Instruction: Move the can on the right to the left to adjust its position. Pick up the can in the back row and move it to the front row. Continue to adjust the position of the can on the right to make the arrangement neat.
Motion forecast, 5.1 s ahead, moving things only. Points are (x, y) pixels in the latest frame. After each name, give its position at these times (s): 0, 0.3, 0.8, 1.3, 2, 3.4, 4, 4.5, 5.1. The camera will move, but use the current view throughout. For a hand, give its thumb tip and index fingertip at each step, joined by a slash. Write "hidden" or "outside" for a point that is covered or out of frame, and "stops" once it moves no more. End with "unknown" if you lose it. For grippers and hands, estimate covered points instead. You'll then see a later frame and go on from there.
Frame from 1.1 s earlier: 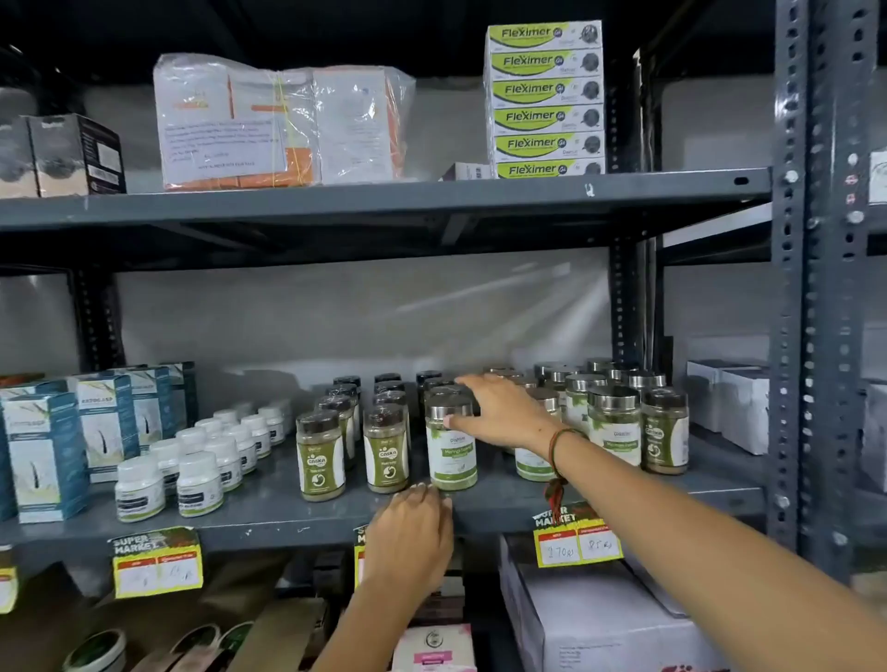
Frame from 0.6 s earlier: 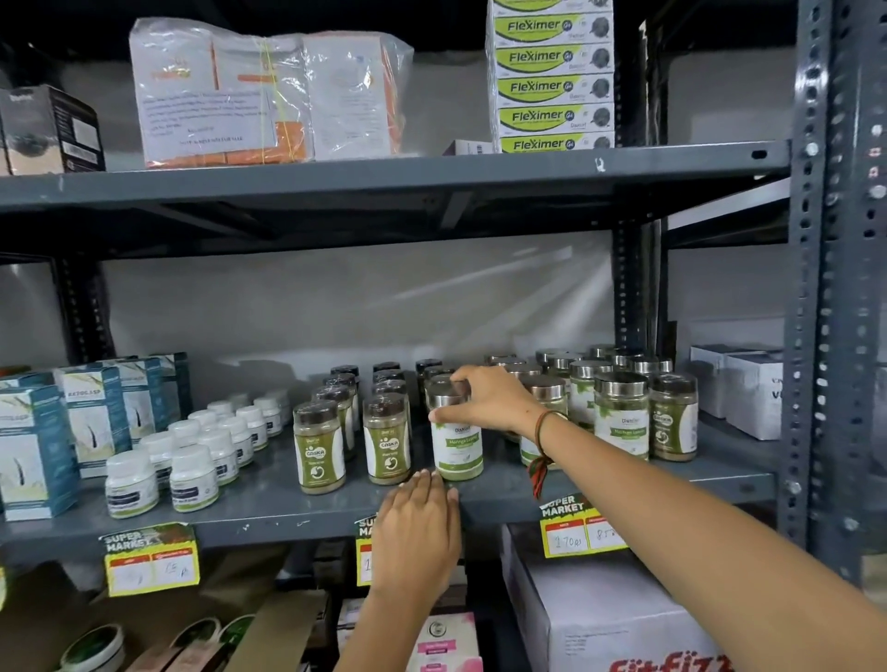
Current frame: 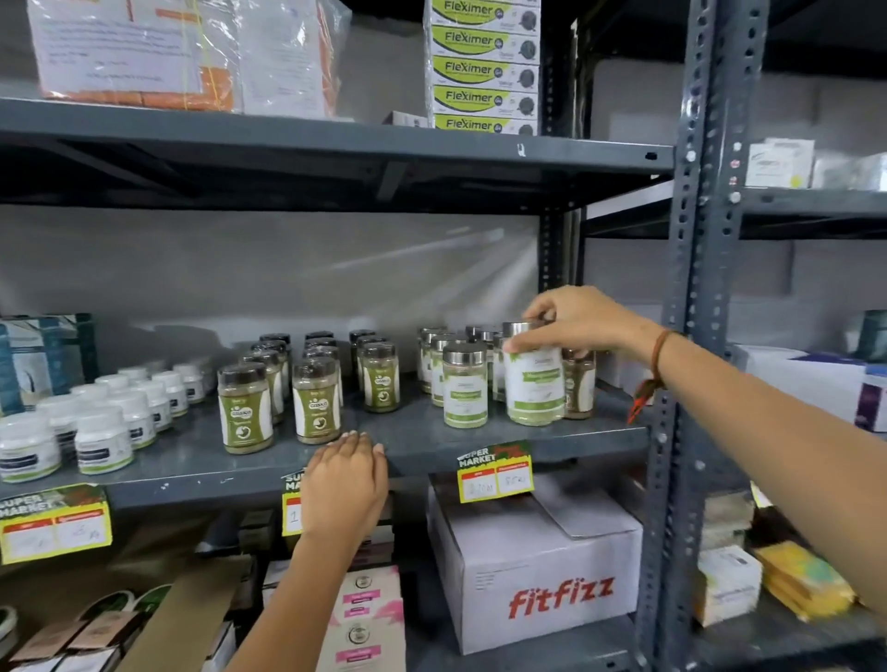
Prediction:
silver-lidded jar with white and green label: (534, 374) (614, 382) (620, 385) (617, 383) (617, 383) (617, 383) (617, 383) (618, 388) (605, 383)
dark-lidded jar with olive green label: (579, 382) (579, 382) (579, 382) (579, 382) (573, 372) (385, 392) stops
right hand: (501, 343)/(522, 331) (577, 355)/(611, 345) (588, 363)/(626, 356) (580, 327)/(607, 303) (563, 369)/(564, 338) (378, 386)/(370, 349) (419, 351)/(419, 312) (593, 353)/(618, 341) (579, 357)/(607, 350)

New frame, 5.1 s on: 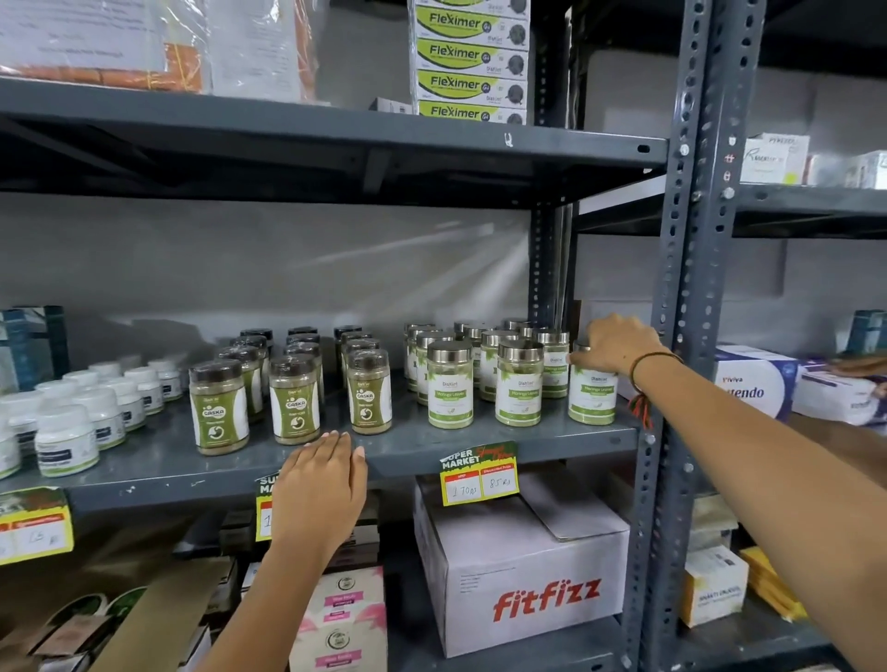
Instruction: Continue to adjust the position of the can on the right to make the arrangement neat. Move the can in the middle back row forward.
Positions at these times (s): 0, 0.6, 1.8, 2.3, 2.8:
silver-lidded jar with white and green label: (593, 384) (579, 379) stops
right hand: (568, 356)/(597, 349) (552, 357)/(572, 339) (492, 355)/(501, 320) (349, 377)/(366, 337) (351, 383)/(362, 349)

